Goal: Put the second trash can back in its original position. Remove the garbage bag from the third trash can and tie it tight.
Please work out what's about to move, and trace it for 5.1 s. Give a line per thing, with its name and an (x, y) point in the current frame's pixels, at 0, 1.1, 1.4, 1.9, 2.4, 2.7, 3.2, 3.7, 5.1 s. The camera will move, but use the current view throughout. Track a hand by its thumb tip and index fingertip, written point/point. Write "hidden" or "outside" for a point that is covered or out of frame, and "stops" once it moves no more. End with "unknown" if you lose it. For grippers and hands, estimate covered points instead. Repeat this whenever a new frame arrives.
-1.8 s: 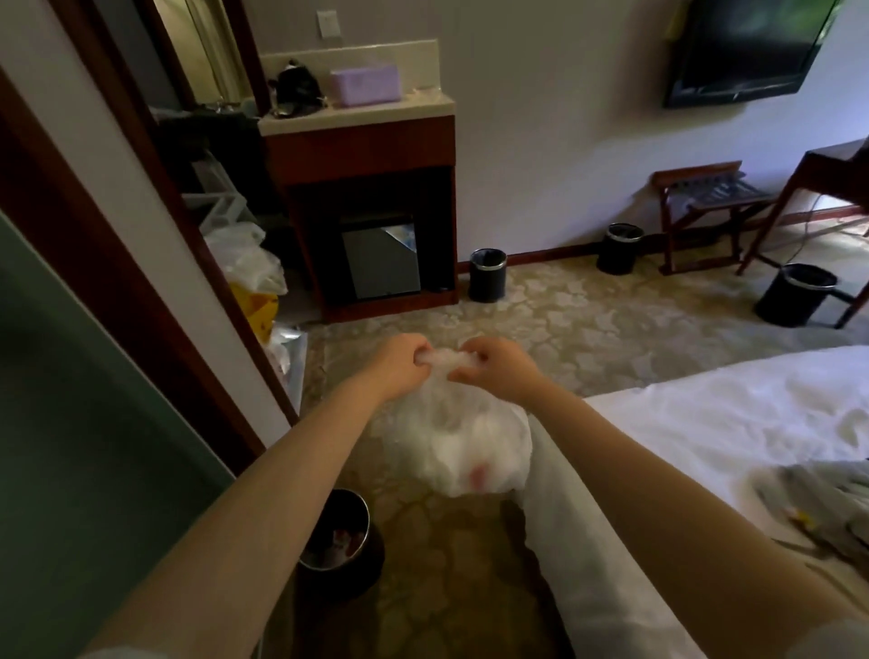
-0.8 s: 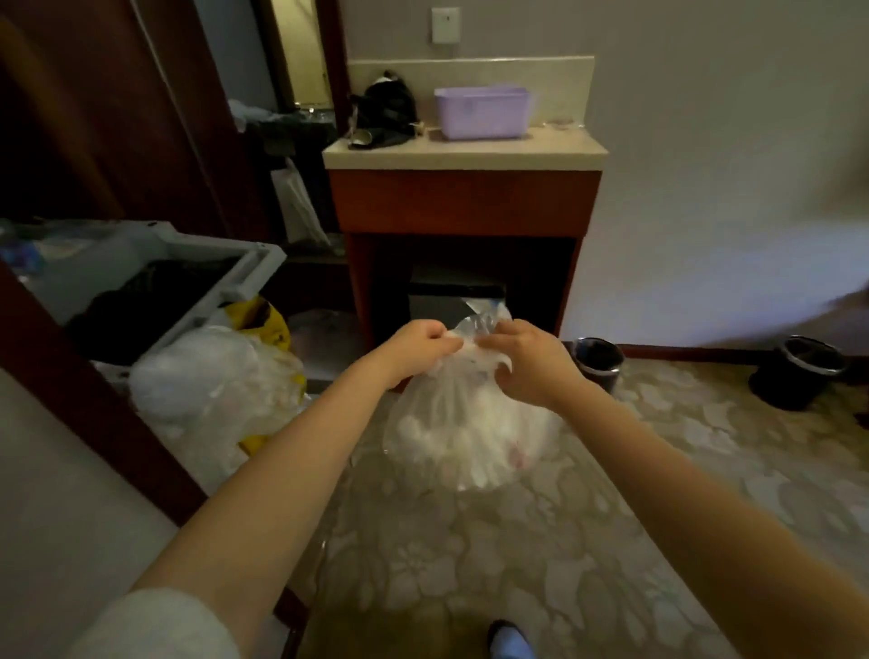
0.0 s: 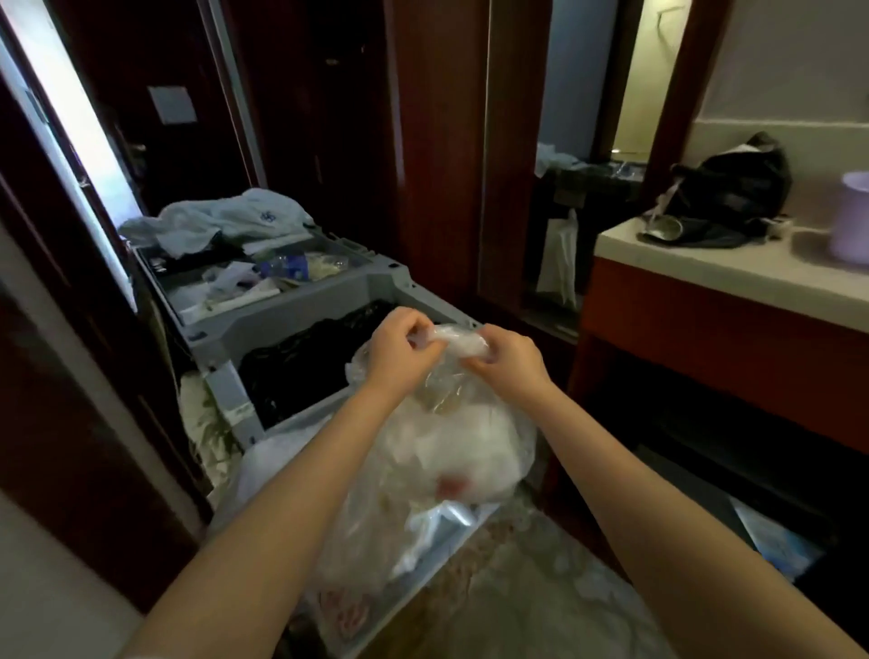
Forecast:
filled translucent garbage bag with a red spot: (451, 432) (379, 329) (391, 373) (380, 375) (376, 351) hidden hidden hidden hidden
left hand: (436, 343)/(429, 338) (346, 322)/(345, 318) (383, 366)/(382, 374) (361, 357)/(349, 361) (338, 343)/(322, 339) (337, 491)/(315, 486) outside outside unknown
right hand: (460, 357)/(470, 351) (372, 298)/(367, 300) (403, 357)/(397, 364) (383, 355)/(372, 359) (351, 330)/(337, 329) (356, 430)/(337, 437) outside outside unknown

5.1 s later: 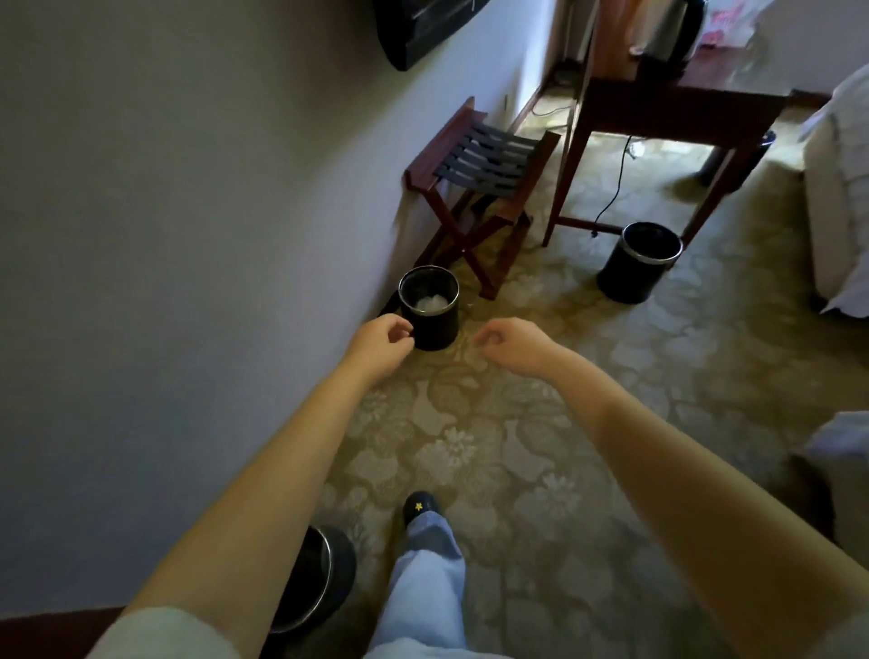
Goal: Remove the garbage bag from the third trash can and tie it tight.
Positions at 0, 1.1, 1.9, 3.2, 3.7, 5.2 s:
black trash can shell with chrome rim: (430, 308) (430, 308) (429, 306) (429, 279) (438, 255) (519, 297)
left hand: (409, 339)/(411, 329) (417, 263)/(415, 260) (408, 295)/(398, 282) (397, 262)/(399, 247) (402, 234)/(405, 223) (500, 286)/(497, 273)
right hand: (481, 346)/(472, 338) (462, 262)/(460, 257) (454, 294)/(458, 285) (457, 258)/(463, 243) (472, 234)/(473, 221) (545, 296)/(551, 292)

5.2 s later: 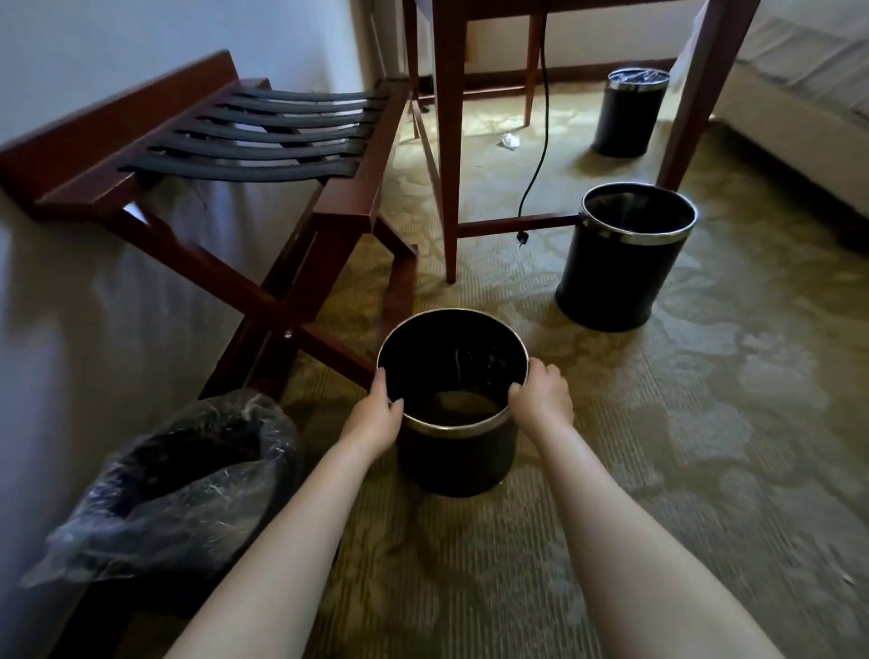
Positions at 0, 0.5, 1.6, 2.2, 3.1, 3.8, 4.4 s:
clear garbage bag with white tissues: (176, 496) (176, 496) (175, 523) (167, 528) (189, 526) (218, 502) (193, 516)
left hand: (399, 396)/(381, 363) (277, 364)/(283, 345) (180, 522)/(155, 462) (158, 468)/(161, 478) (146, 508)/(123, 527) (138, 505)/(125, 506) (134, 453)/(119, 467)
right hand: (520, 380)/(527, 366) (338, 390)/(334, 374) (192, 451)/(200, 466) (208, 430)/(208, 433) (291, 492)/(298, 502) (259, 437)/(290, 444) (178, 438)/(219, 425)

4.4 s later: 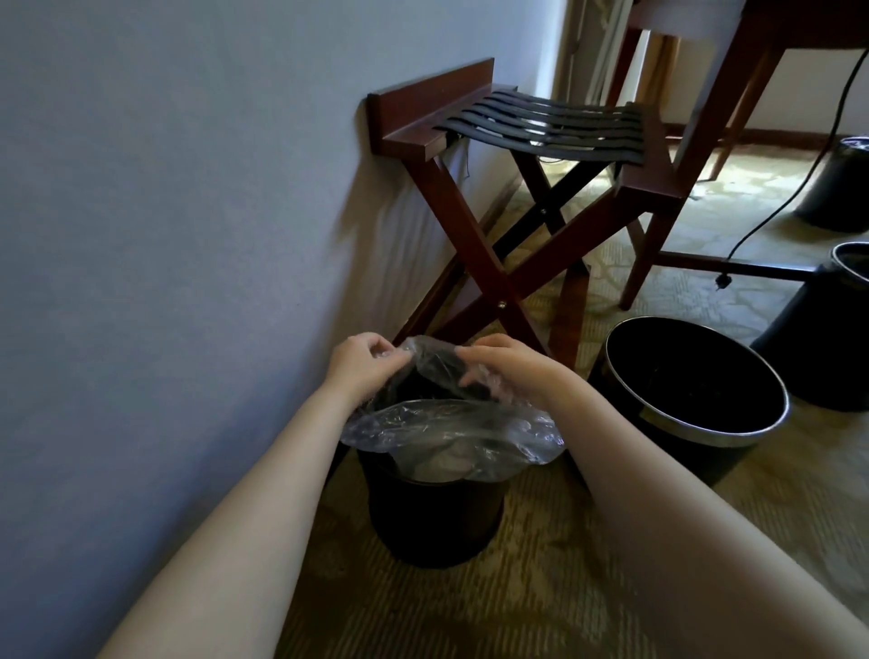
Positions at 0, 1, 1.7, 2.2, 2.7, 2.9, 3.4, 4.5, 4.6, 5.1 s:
clear garbage bag with white tissues: (445, 424) (456, 417) (447, 419) (418, 426) (397, 445) (407, 455) (408, 448) (440, 433) (442, 427) (434, 424)
left hand: (408, 354)/(397, 361) (407, 299)/(413, 294) (417, 364)/(405, 346) (353, 339)/(346, 320) (337, 364)/(333, 363) (351, 400)/(328, 401) (347, 447)/(359, 425) (474, 401)/(474, 361) (451, 388)/(450, 365) (418, 338)/(395, 358)
right hand: (455, 351)/(471, 355) (470, 329)/(485, 284) (464, 325)/(470, 316) (436, 344)/(436, 351) (406, 498)/(371, 389) (410, 442)/(417, 429) (403, 432)/(401, 394) (439, 354)/(429, 358) (438, 335)/(430, 334) (468, 396)/(476, 390)

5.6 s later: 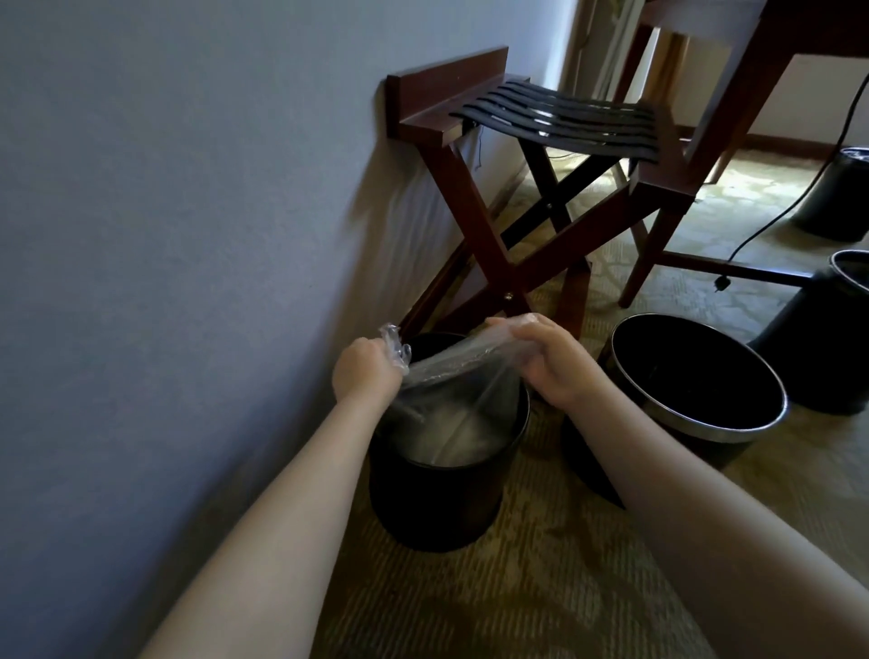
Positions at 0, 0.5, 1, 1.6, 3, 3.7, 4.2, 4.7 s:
left hand: (398, 344)/(379, 355) (444, 327)/(446, 341) (444, 370)/(422, 301) (453, 363)/(475, 366) (472, 363)/(479, 355) (467, 341)/(465, 326) (457, 354)/(456, 351) (450, 353)/(450, 357)
right hand: (507, 328)/(501, 327) (458, 399)/(464, 399) (445, 349)/(450, 338) (491, 345)/(485, 351) (505, 339)/(501, 356) (474, 340)/(474, 354) (462, 353)/(448, 360) (467, 365)/(467, 376)

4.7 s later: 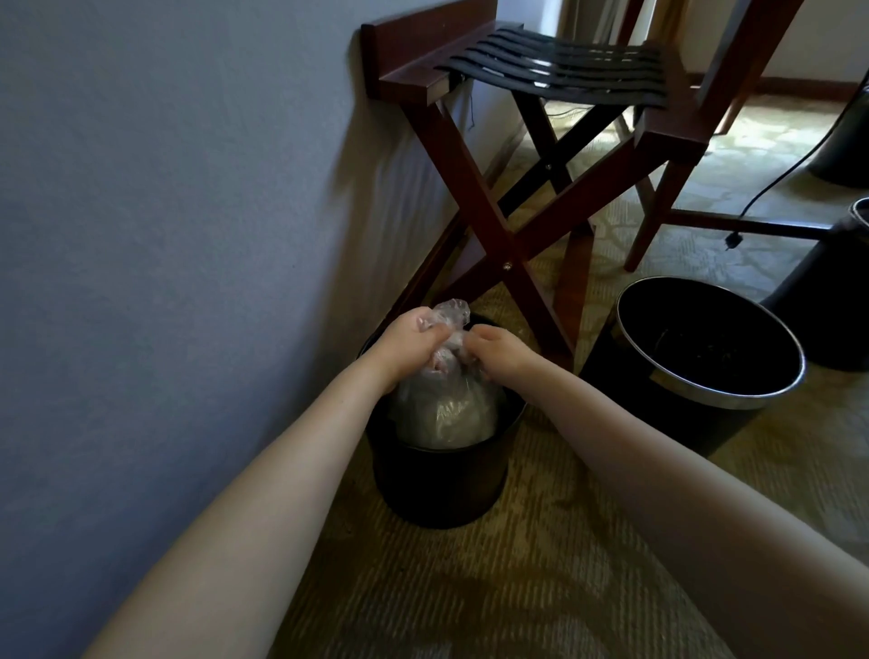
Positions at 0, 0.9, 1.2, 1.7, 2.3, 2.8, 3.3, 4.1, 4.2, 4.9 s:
left hand: (445, 330)/(446, 334) (441, 322)/(441, 331) (452, 353)/(459, 333) (454, 365)/(454, 342) (438, 342)/(447, 332) (459, 334)/(464, 325) (444, 347)/(440, 333) (387, 341)/(380, 348) (369, 341)/(366, 347) (469, 397)/(453, 383)
right hand: (464, 342)/(463, 354) (458, 350)/(474, 368) (461, 354)/(466, 374) (479, 346)/(463, 322) (462, 381)/(470, 379) (485, 319)/(466, 297) (464, 343)/(460, 337) (512, 317)/(498, 322) (516, 323)/(503, 326) (481, 312)/(466, 315)

